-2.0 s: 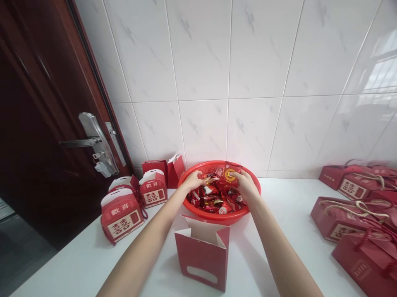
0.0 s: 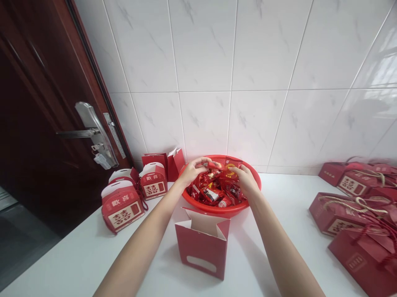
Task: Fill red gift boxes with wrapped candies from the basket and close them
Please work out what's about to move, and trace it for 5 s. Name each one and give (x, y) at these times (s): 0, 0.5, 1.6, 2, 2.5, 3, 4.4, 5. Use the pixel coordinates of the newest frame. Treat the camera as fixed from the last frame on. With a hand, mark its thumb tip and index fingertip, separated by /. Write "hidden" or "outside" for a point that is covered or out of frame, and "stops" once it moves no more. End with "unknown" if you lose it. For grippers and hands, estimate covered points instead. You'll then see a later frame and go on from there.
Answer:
red and cream candy packet: (214, 165) (213, 173) hidden hidden hidden hidden hidden hidden
left hand: (211, 168)/(211, 162) (205, 172)/(212, 169) (201, 174)/(209, 168) (203, 188)/(210, 186) (215, 176)/(212, 174) (218, 170)/(214, 165) (213, 199)/(219, 189) (217, 187)/(216, 181)

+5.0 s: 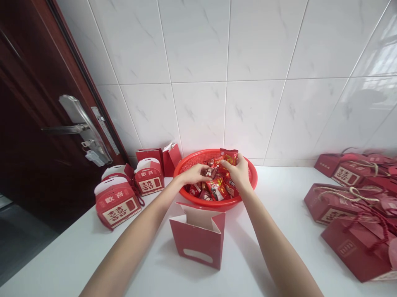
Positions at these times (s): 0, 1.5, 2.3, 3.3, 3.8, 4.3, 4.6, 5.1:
handful of red, gold and pink candy packets: (228, 158) (229, 157) (228, 158) (226, 159) (224, 163) (221, 164) (218, 166) (220, 162)
left hand: (213, 181)/(213, 175) (205, 167)/(202, 147) (206, 166)/(207, 149) (210, 162)/(212, 156) (207, 173)/(218, 162) (213, 177)/(217, 156) (213, 179)/(218, 157) (211, 176)/(213, 151)
right hand: (222, 159)/(227, 158) (221, 159)/(227, 158) (221, 160)/(226, 158) (219, 162)/(225, 160) (217, 165)/(223, 163) (218, 167)/(220, 165) (213, 166)/(219, 166) (214, 164)/(221, 160)

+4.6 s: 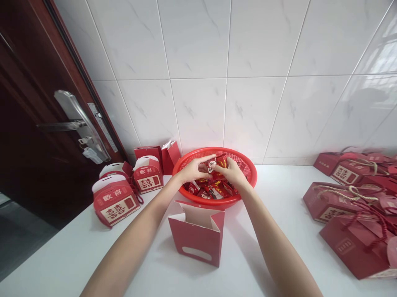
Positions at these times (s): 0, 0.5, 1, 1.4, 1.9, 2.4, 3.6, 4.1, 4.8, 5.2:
red gift bag with window: (197, 234) (197, 234) (197, 234) (205, 236) (201, 239) (200, 238) (204, 233) (207, 229) (205, 224) (203, 196)
handful of red, gold and pink candy packets: (217, 164) (219, 160) (199, 182) (198, 191) (203, 204) (205, 193) hidden hidden hidden hidden
left hand: (212, 177)/(218, 155) (211, 175)/(213, 149) (182, 207)/(182, 208) (195, 209)/(192, 208) (186, 226)/(202, 212) (188, 227)/(192, 215) (190, 209)/(210, 203) (195, 206)/(207, 199) (199, 197)/(211, 163) (190, 165)/(190, 144)
right hand: (212, 164)/(219, 164) (213, 162)/(221, 158) (199, 199)/(203, 176) (195, 206)/(196, 187) (208, 209)/(206, 201) (212, 201)/(218, 199) (206, 211)/(200, 223) (204, 201)/(200, 200) (221, 197)/(210, 176) (216, 168)/(228, 168)

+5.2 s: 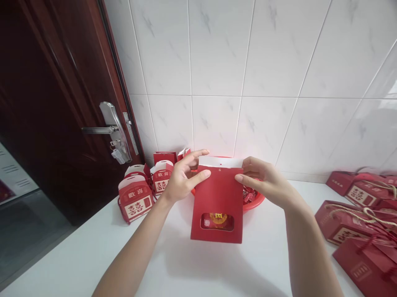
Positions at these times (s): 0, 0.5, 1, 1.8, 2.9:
red gift bag with window: (218, 200) (228, 206) (227, 206) (233, 209) (232, 207)
left hand: (211, 171)/(210, 154) (213, 172)/(212, 159) (213, 172)/(209, 158) (215, 175)/(215, 164) (215, 171)/(218, 166)
right hand: (234, 176)/(243, 177) (238, 167)/(244, 169) (236, 167)/(233, 162) (237, 168)/(236, 164) (236, 166)/(240, 166)

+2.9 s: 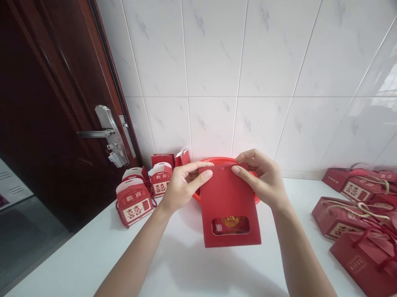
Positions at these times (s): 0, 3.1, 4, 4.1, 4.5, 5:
red gift bag with window: (229, 206) hidden outside stops
red arched gift box with cord handles: (134, 203) hidden (227, 285) (220, 281) (214, 275) (218, 276)
right hand: (233, 166)/(237, 166) (301, 258)/(299, 236) (269, 256)/(260, 249) (253, 256)/(246, 253) (225, 267)/(225, 243) (238, 269)/(216, 252)

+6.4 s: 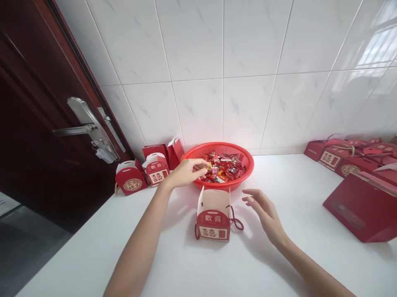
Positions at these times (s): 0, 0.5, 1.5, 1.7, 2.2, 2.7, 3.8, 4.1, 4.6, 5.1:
handful of small red wrapped candies: hidden (225, 163) (225, 151) (225, 152) (236, 151) (238, 149) (233, 148) (238, 149) stops
left hand: (208, 171)/(210, 169) (225, 166)/(228, 164) (224, 153)/(223, 152) (223, 150)/(223, 152) (218, 159)/(220, 156) (227, 156)/(226, 155) (230, 150)/(229, 154) (227, 152)/(230, 156) (227, 169)/(231, 163) (227, 166)/(228, 165)
right hand: (248, 197)/(242, 194) (239, 205)/(236, 204) (228, 157)/(228, 148) (225, 155)/(226, 152) (234, 151)/(236, 149) (236, 150)/(238, 148) (232, 145)/(231, 146) (236, 142)/(238, 146) (238, 141)/(240, 146) (240, 142)/(242, 146)

